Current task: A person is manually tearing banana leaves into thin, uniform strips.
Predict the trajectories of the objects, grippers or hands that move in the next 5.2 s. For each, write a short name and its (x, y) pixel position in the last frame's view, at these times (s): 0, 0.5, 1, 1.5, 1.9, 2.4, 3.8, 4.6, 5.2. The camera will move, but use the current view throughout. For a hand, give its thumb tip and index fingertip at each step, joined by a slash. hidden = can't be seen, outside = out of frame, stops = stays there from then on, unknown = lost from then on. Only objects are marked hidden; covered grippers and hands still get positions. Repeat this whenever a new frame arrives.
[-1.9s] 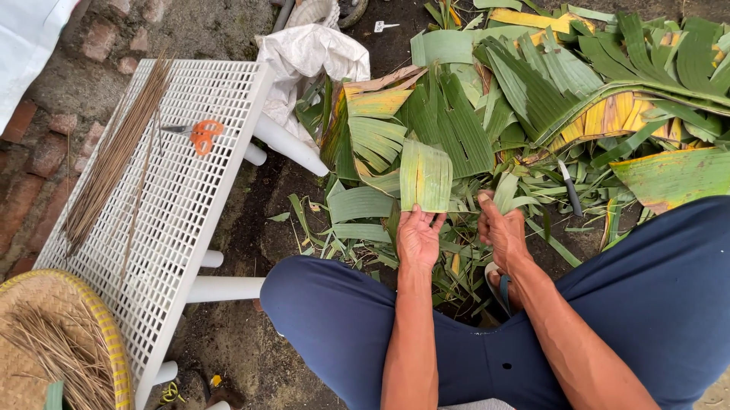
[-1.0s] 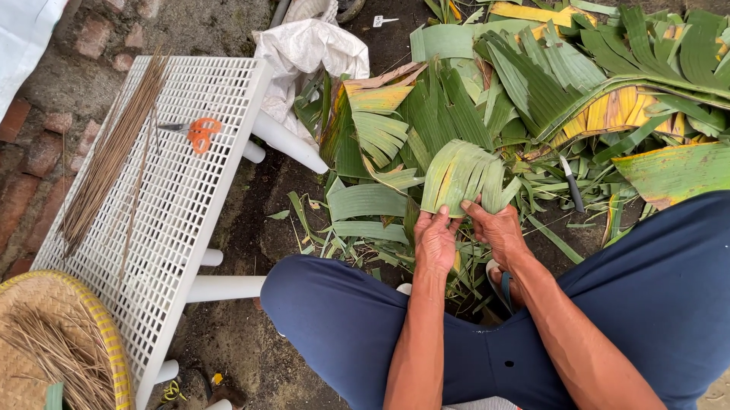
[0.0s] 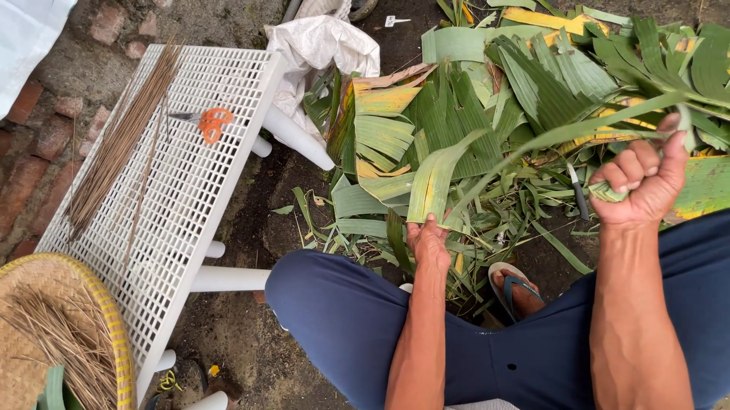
yellow-streaked banana leaf piece: (433, 182) (437, 189) (449, 189) (426, 187) (441, 193) (448, 191) (460, 190) (459, 196) (431, 193)
bundle of banana leaf strips: (673, 125) (553, 191) (502, 198) (552, 176) (506, 194) (511, 194) (499, 194) (639, 125) (676, 176)
left hand: (432, 215)/(424, 220) (435, 219)/(424, 216) (443, 219)/(433, 216) (433, 212)/(424, 212) (445, 218)/(436, 217) (451, 216)/(442, 212) (458, 218)/(454, 213) (454, 219)/(449, 227) (436, 212)/(435, 215)
right hand: (681, 138)/(673, 119) (561, 174)/(529, 176) (468, 206)/(477, 214) (515, 173)/(521, 185) (493, 193)/(487, 193) (476, 200)/(476, 211) (468, 214)/(473, 214) (604, 119)/(631, 131) (643, 148)/(638, 150)

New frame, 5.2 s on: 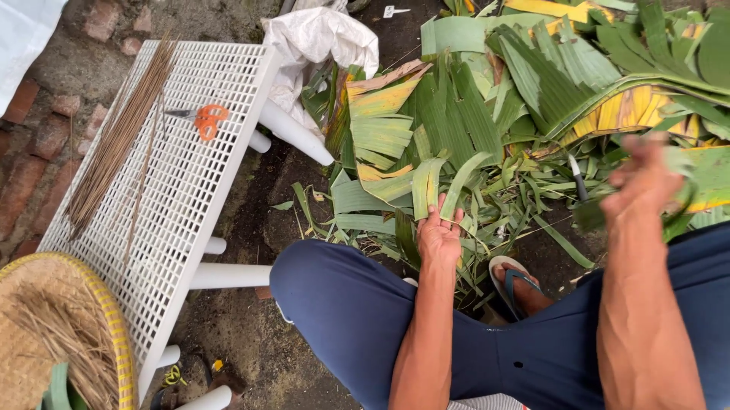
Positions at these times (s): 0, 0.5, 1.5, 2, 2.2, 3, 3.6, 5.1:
yellow-streaked banana leaf piece: (428, 187) (448, 191) (464, 192) (468, 184) (464, 187) (432, 195) (453, 191) hidden
bundle of banana leaf strips: (673, 165) (499, 193) (501, 191) (498, 195) (499, 192) (621, 169) (502, 187) (504, 179)
left hand: (433, 205)/(431, 209) (455, 210)/(455, 209) (465, 216)/(462, 218) (447, 211)/(452, 219) (445, 210)/(449, 220) (436, 216)/(437, 213) (453, 214)/(453, 215) (426, 187)/(463, 228)
right hand: (639, 137)/(634, 140) (474, 198)/(484, 210) (471, 204)/(480, 214) (468, 206)/(480, 213) (467, 209)/(476, 210) (587, 149)/(570, 159) (470, 203)/(474, 214) (484, 209)/(491, 206)

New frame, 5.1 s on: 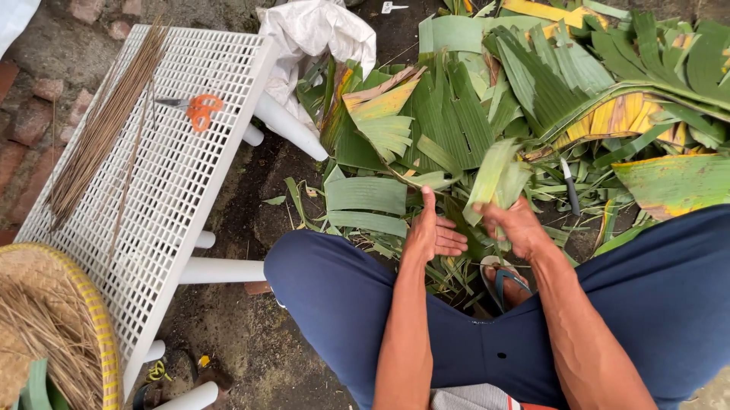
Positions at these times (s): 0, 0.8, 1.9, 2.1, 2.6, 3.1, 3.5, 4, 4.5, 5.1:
bundle of banana leaf strips: (498, 180) (528, 187) (533, 189) (525, 187) (520, 186) stops
left hand: (421, 185)/(456, 227) (452, 202)/(446, 184) (464, 209)/(444, 189) (466, 207)/(445, 187) (468, 214)/(446, 193) stops
right hand: (478, 209)/(484, 207) (494, 208)/(503, 215) (501, 202)/(499, 199) (492, 201)/(495, 202) (492, 208)/(494, 209) stops

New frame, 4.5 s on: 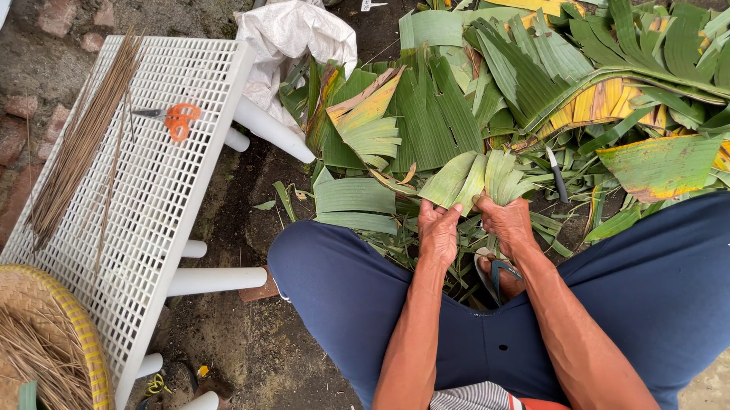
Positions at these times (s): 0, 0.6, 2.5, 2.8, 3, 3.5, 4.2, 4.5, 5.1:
bundle of banana leaf strips: (503, 179) (504, 179) (613, 76) (623, 89) (633, 104) (653, 130) (540, 169) (575, 169) (520, 175)
pale green banana leaf piece: (453, 181) (453, 181) (418, 182) (407, 180) (396, 186) (410, 175) (426, 188) (452, 176) (472, 183)
left hand: (463, 205)/(436, 184) (463, 205)/(439, 184) (432, 201)/(412, 183) (421, 196)/(401, 185) (405, 196)/(391, 192) (426, 193)/(398, 186) (443, 203)/(434, 196) (464, 201)/(457, 190) (483, 209)/(475, 202)
right hand: (479, 201)/(483, 202) (479, 203)/(484, 203) (620, 87)/(613, 89) unknown

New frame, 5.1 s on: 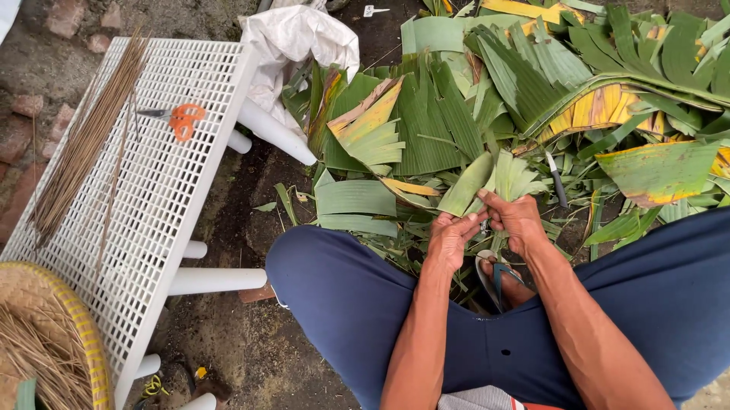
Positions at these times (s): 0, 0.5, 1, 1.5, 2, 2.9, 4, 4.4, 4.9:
bundle of banana leaf strips: (512, 179) (523, 181) (570, 170) (517, 188) (518, 189) (509, 194) (496, 174) (502, 180) (503, 179)
pale green banana leaf piece: (467, 186) (456, 190) (443, 170) (452, 177) (451, 184) (451, 182) (462, 183) (466, 191) (469, 189)
left hand: (477, 211)/(469, 204) (445, 203)/(442, 202) (435, 200)/(432, 206) (437, 201)/(438, 199) (438, 204)/(439, 203) (437, 204)/(438, 204) (437, 203)/(441, 206) (437, 201)/(441, 200) (441, 198)/(447, 191)
right hand: (482, 196)/(488, 199) (491, 193)/(502, 190) (525, 178)/(529, 178) (493, 195)/(489, 191) (497, 183)/(491, 191) (488, 193)/(481, 201) (464, 204)/(476, 215) (471, 204)/(480, 207) (472, 201)/(479, 199)

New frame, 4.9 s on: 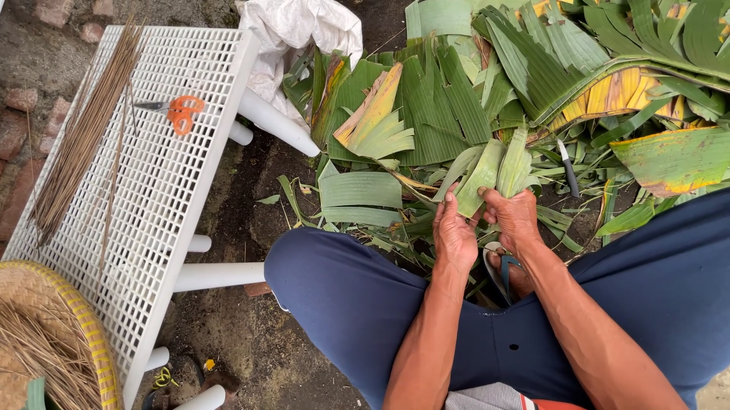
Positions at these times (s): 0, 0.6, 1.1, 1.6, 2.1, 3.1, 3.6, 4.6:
bundle of banana leaf strips: (514, 169) (516, 169) (583, 134) (672, 132) (513, 191) (518, 181) (528, 174) (527, 175)
pale green banana leaf piece: (478, 180) (479, 180) (490, 178) (459, 172) (475, 175) (469, 179) (481, 190) (461, 187)
left hand: (449, 190)/(455, 182) (451, 192)/(455, 185) (442, 195)/(446, 186) (425, 198)/(428, 188) (440, 198)/(445, 187) (443, 195)/(449, 185) (451, 201)/(459, 194) (466, 205)/(477, 204)
right hand: (481, 193)/(489, 190) (484, 197)/(490, 194) (544, 141)/(557, 144) (628, 122)/(613, 130) (480, 196)/(491, 203) (491, 182)/(488, 189) (486, 186)/(493, 197) (520, 180)/(514, 177)

